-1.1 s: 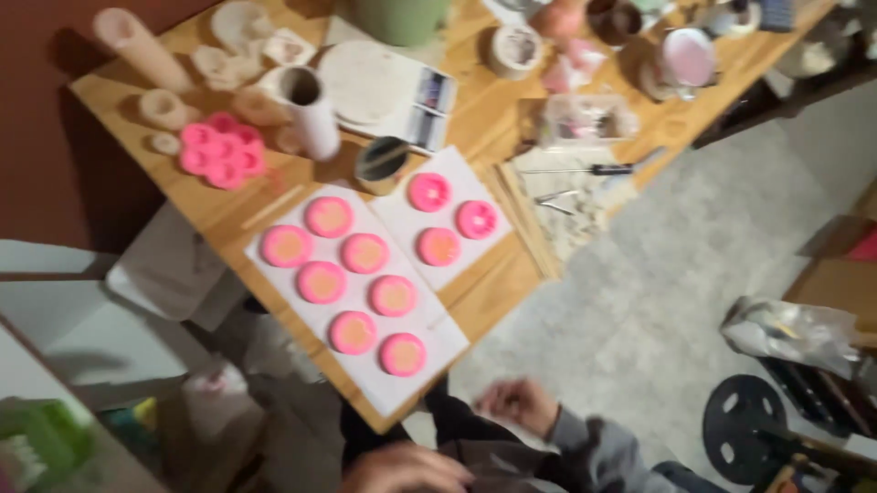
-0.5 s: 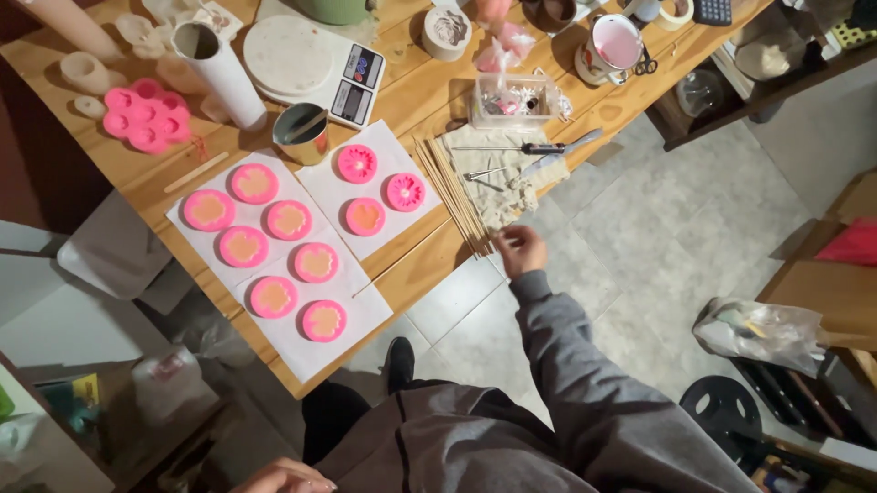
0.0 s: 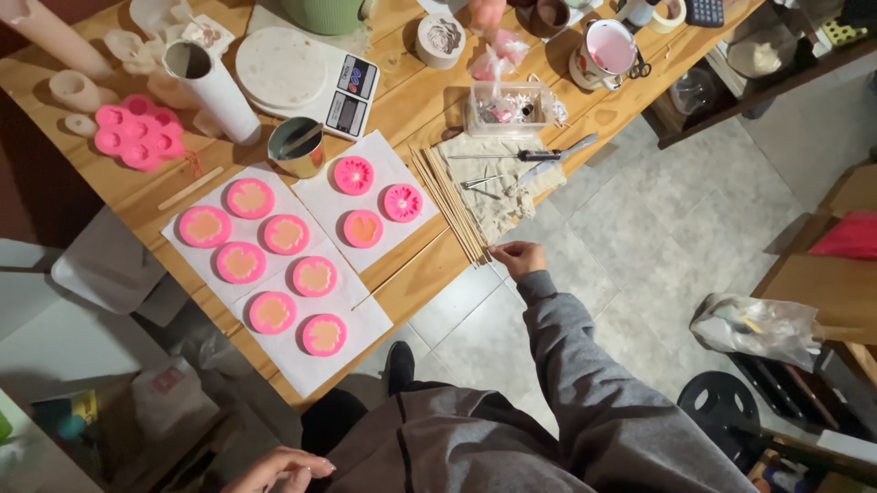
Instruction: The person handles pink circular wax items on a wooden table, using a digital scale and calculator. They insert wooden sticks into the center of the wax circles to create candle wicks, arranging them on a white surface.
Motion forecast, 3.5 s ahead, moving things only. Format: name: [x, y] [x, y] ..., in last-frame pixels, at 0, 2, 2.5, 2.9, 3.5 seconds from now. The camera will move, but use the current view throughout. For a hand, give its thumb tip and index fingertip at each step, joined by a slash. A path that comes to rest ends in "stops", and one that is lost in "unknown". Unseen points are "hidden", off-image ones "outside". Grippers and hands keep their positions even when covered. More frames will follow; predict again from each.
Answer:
thin wooden stick: hidden outside outside [158, 492] [172, 485]
left hand: [309, 475]/[316, 469] outside outside outside outside
right hand: [493, 249]/[497, 255] [333, 288]/[308, 309] [375, 276]/[368, 270] [422, 320]/[424, 308] [380, 247]/[369, 251]

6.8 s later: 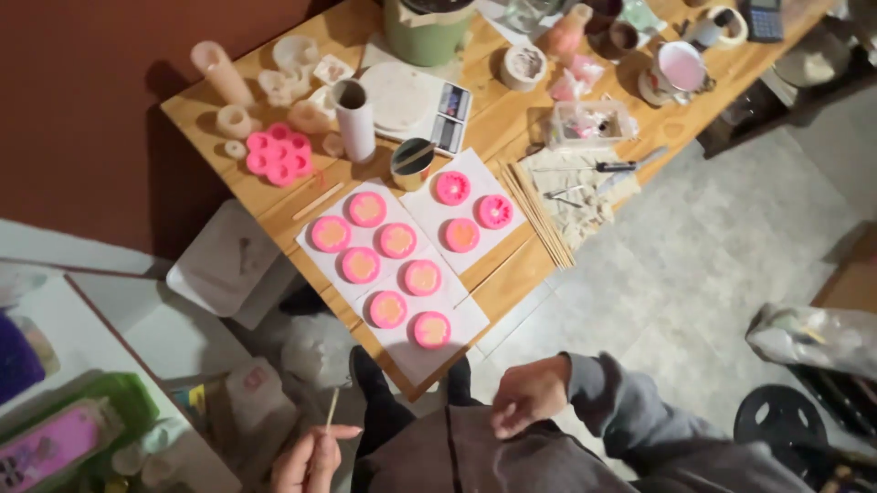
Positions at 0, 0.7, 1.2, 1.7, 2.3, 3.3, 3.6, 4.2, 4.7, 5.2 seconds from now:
white enamel mug with pink wax: [676, 73] [676, 73] [676, 73] [676, 73] [676, 73] [676, 73] [676, 73] [679, 81] [718, 74] [707, 80]
left hand: [328, 444]/[354, 439] [470, 444]/[477, 433] [452, 436]/[456, 426] [442, 396]/[437, 407] [543, 324]/[538, 339] [609, 248]/[614, 240] [593, 265]/[596, 258] [623, 198]/[614, 189] [461, 120]/[434, 105] [451, 121]/[430, 104]
right hand: [503, 402]/[493, 411] [571, 333]/[572, 326] [570, 254]/[572, 256] [598, 257]/[600, 261] [668, 266]/[669, 272] [691, 143]/[680, 147] [673, 127]/[663, 131] [685, 124]/[675, 121] [723, 121]/[711, 120] [718, 123]/[703, 124]

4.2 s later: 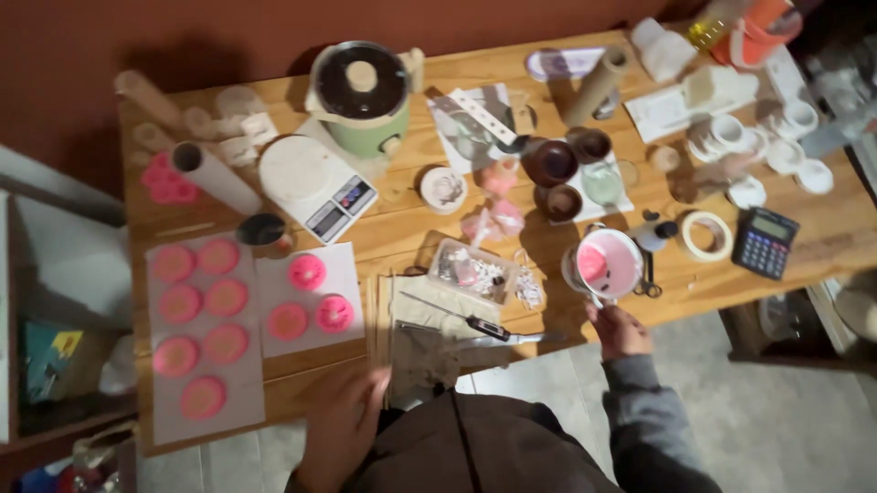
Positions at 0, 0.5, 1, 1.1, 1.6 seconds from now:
white enamel mug with pink wax: [607, 266] [625, 279] [616, 280] stops
left hand: [386, 385]/[385, 370] [368, 222]/[348, 198] [357, 219]/[347, 196] stops
right hand: [612, 314]/[605, 305] [635, 333]/[623, 325] [632, 332]/[619, 325] stops

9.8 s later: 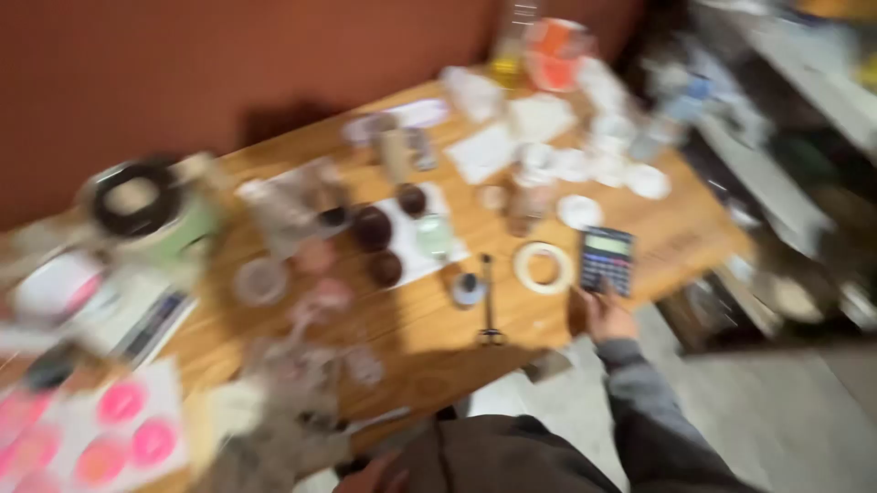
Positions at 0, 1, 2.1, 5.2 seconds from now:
left hand: [398, 475]/[392, 451] outside outside/[64, 485] outside
right hand: [589, 301]/[586, 287] [316, 457]/[325, 455] [297, 461]/[304, 457] [440, 404]/[449, 407]

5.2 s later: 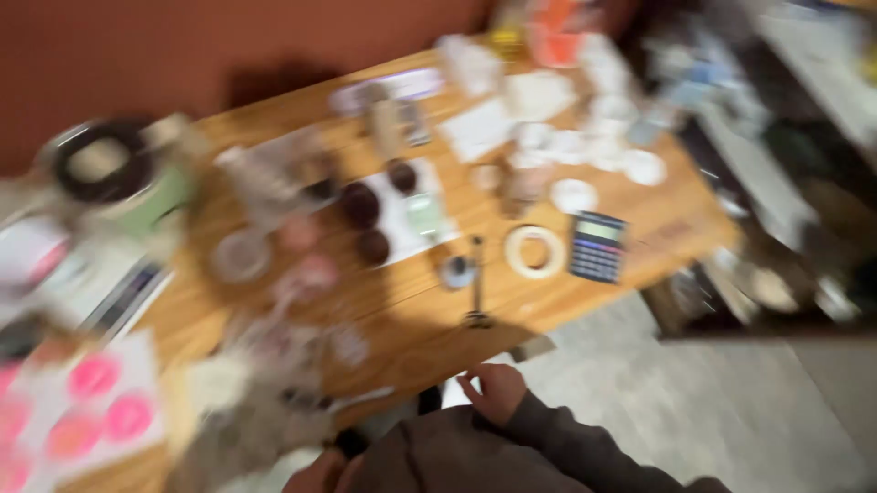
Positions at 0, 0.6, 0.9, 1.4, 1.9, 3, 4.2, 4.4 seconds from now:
small plastic bag of pink powder: [315, 274] [315, 274] [335, 250] [293, 272] [127, 475] outside outside outside
left hand: [359, 464]/[339, 478] outside outside outside [186, 480]/[171, 467] outside outside outside
right hand: [464, 383]/[471, 386] [352, 311]/[344, 307] [345, 256]/[358, 241] [342, 264]/[344, 257] [215, 460]/[187, 459] outside outside outside

